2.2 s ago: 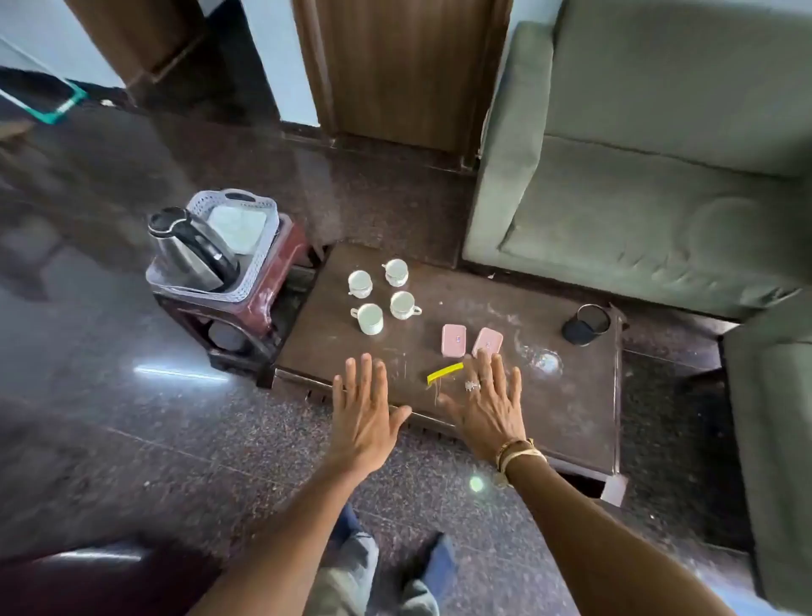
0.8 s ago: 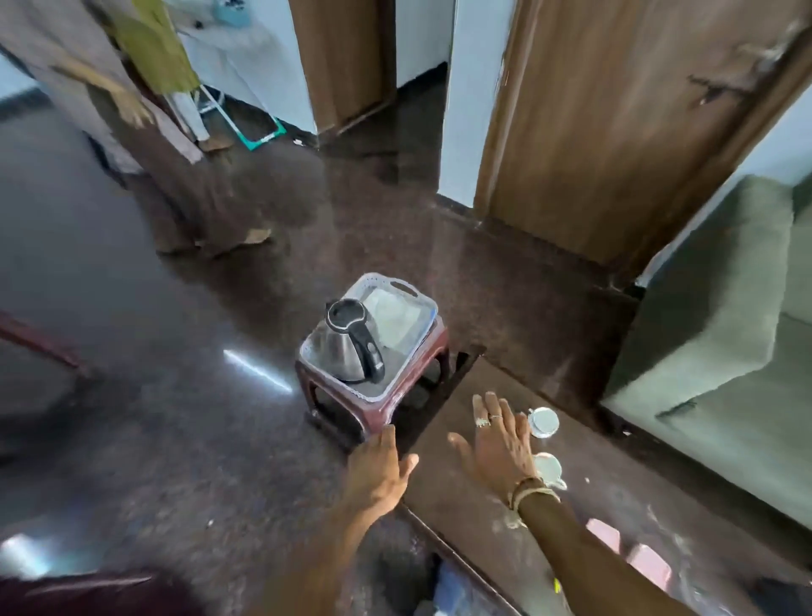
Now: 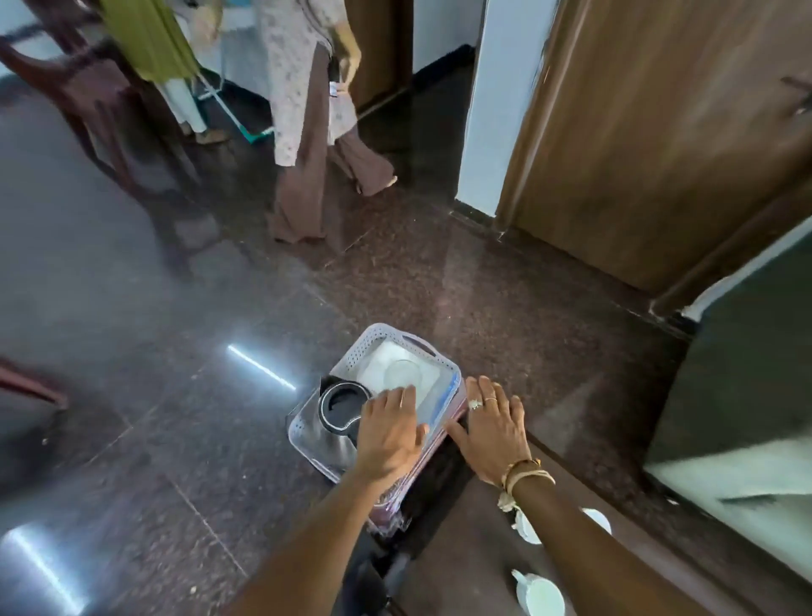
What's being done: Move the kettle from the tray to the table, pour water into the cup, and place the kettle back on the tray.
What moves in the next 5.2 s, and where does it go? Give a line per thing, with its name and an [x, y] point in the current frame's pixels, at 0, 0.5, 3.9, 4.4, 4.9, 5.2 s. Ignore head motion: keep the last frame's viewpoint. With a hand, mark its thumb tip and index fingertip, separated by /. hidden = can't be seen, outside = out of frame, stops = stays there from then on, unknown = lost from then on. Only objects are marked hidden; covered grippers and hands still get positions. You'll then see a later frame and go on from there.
clear drinking glass: [402, 376] [402, 376] outside outside outside outside
left hand: [426, 420]/[411, 386] [398, 385]/[390, 336] unknown
right hand: [446, 416]/[473, 376] [422, 393]/[439, 352] outside outside outside outside

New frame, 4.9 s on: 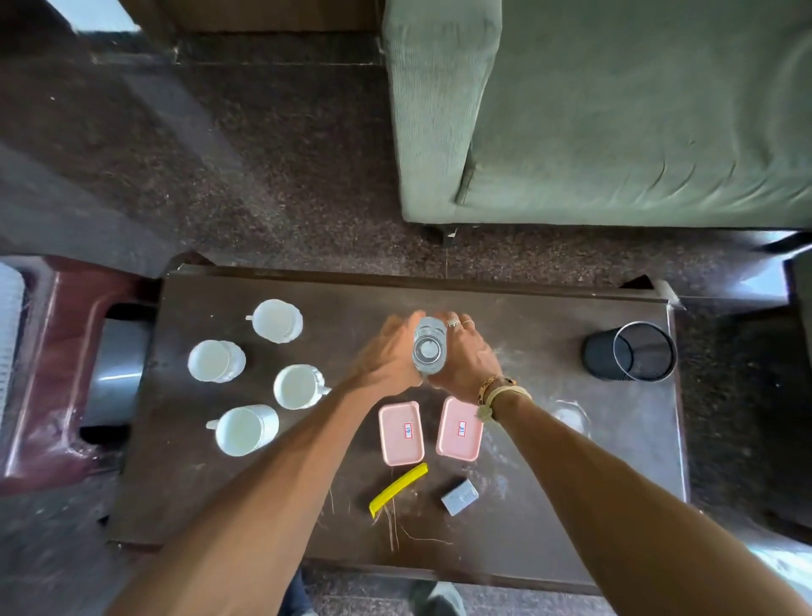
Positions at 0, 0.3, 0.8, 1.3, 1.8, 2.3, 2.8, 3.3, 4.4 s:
left hand: [417, 373]/[418, 313] [384, 390]/[380, 313] [146, 510]/[95, 422] outside outside outside outside outside unknown
right hand: [421, 377]/[438, 319] [431, 396]/[460, 309] [215, 505]/[302, 380] outside outside outside outside outside unknown

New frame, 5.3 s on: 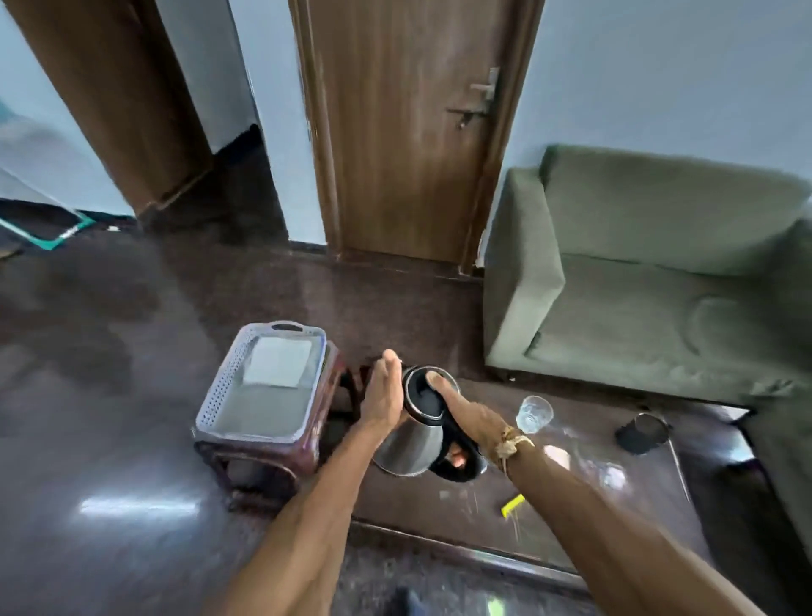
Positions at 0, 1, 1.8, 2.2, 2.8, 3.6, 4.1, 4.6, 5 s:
steel electric kettle with black handle: [422, 424] [569, 453] [604, 423] [607, 426] [607, 438] [596, 443] [592, 430] [578, 434] [573, 439]
left hand: [393, 343]/[409, 372] [559, 372]/[549, 387] [592, 351]/[588, 387] [580, 357]/[598, 390] [583, 358]/[594, 391] [564, 381]/[584, 403] [557, 405]/[575, 414] [551, 415]/[566, 445] [541, 423]/[564, 446]
right hand: [430, 373]/[433, 410] [597, 402]/[584, 443] [621, 391]/[619, 435] [656, 407]/[618, 432] [646, 432]/[628, 464] [627, 428]/[619, 456] [620, 398]/[613, 423] [600, 389]/[591, 408] [592, 386]/[585, 417]

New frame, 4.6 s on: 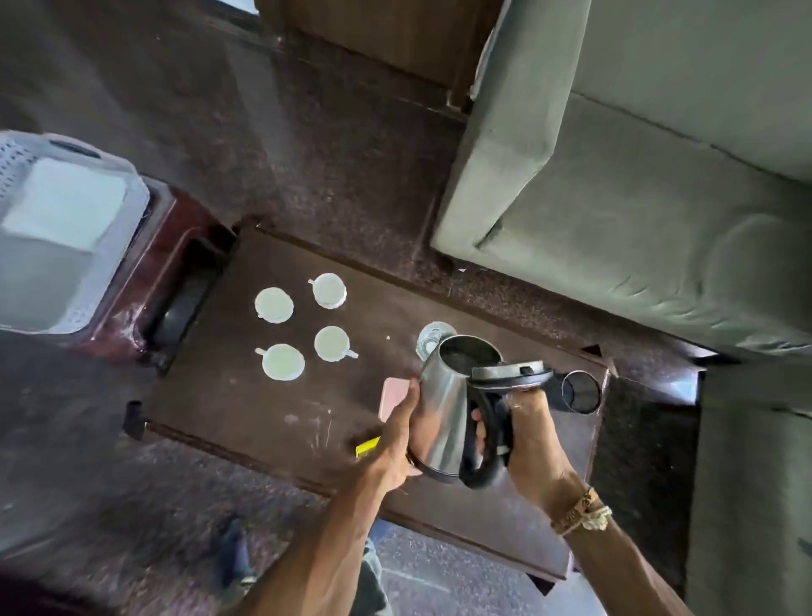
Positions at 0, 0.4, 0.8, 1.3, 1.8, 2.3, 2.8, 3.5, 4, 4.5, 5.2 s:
steel electric kettle with black handle: [457, 409] [450, 407] [453, 407] [458, 408] [458, 415] [463, 424] [476, 427] [493, 431] [502, 436] [507, 436] [513, 439]
left hand: [420, 382]/[441, 412] [412, 382]/[439, 411] [417, 378]/[439, 412] [423, 376]/[448, 415] [422, 383]/[456, 424] [426, 391]/[449, 434] [437, 395]/[460, 438] [453, 403]/[470, 441] [458, 411]/[476, 443] [460, 413]/[477, 447] [465, 413]/[481, 446]
right hand: [494, 377]/[471, 398] [485, 367]/[464, 401] [491, 361]/[464, 397] [499, 355]/[469, 393] [498, 361]/[468, 401] [501, 365]/[473, 406] [512, 368]/[487, 411] [521, 369]/[502, 417] [523, 370]/[506, 418] [526, 372]/[508, 419] [530, 364]/[510, 414]

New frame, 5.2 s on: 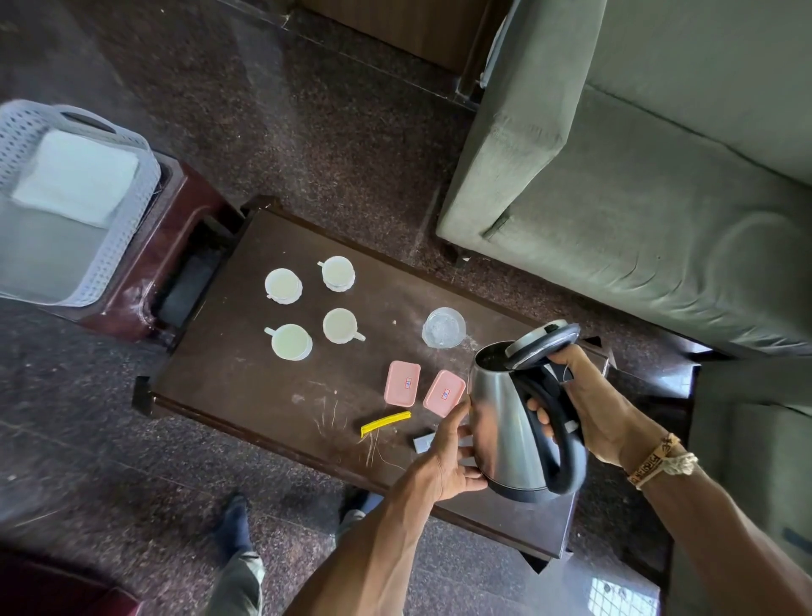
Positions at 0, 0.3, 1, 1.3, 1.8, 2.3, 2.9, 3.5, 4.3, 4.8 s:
steel electric kettle with black handle: [520, 420] [521, 420] [516, 419] [504, 414] [497, 410] [494, 400] [501, 387] [499, 398] [464, 432] [325, 455]
left hand: [473, 395]/[486, 428] [474, 394]/[488, 427] [471, 393]/[485, 427] [464, 392]/[471, 424] [461, 389]/[470, 414] [460, 380]/[465, 400] [466, 372]/[462, 384] [463, 378]/[458, 391] [421, 395]/[432, 404] [260, 416]/[305, 406]
right hand: [543, 347]/[519, 395] [545, 347]/[524, 395] [539, 349]/[519, 397] [537, 361]/[511, 405] [535, 366]/[512, 408] [540, 362]/[504, 405] [587, 357]/[517, 411] [566, 369]/[514, 422] [510, 447]/[486, 496] [348, 495]/[347, 542]

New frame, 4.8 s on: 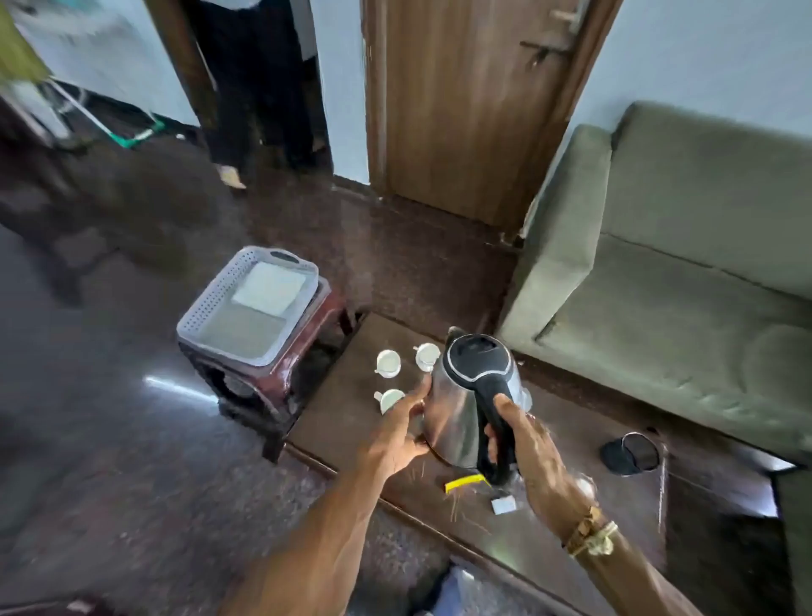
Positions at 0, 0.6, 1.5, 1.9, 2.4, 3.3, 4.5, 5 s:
steel electric kettle with black handle: [472, 403] [263, 372] [174, 290] [171, 260] [181, 264] [200, 286] stops
left hand: [438, 379]/[447, 395] [241, 347]/[279, 362] [149, 287]/[188, 306] [149, 254]/[188, 279] [166, 258]/[190, 281] [190, 292]/[195, 302] [199, 280]/[209, 292] [223, 259]/[200, 239]
right hand: [497, 400]/[488, 449] [296, 355]/[295, 400] [204, 283]/[212, 327] [210, 255]/[222, 294] [215, 271]/[215, 285] [230, 294]/[233, 310] [234, 296]/[249, 311] [248, 277]/[273, 241]

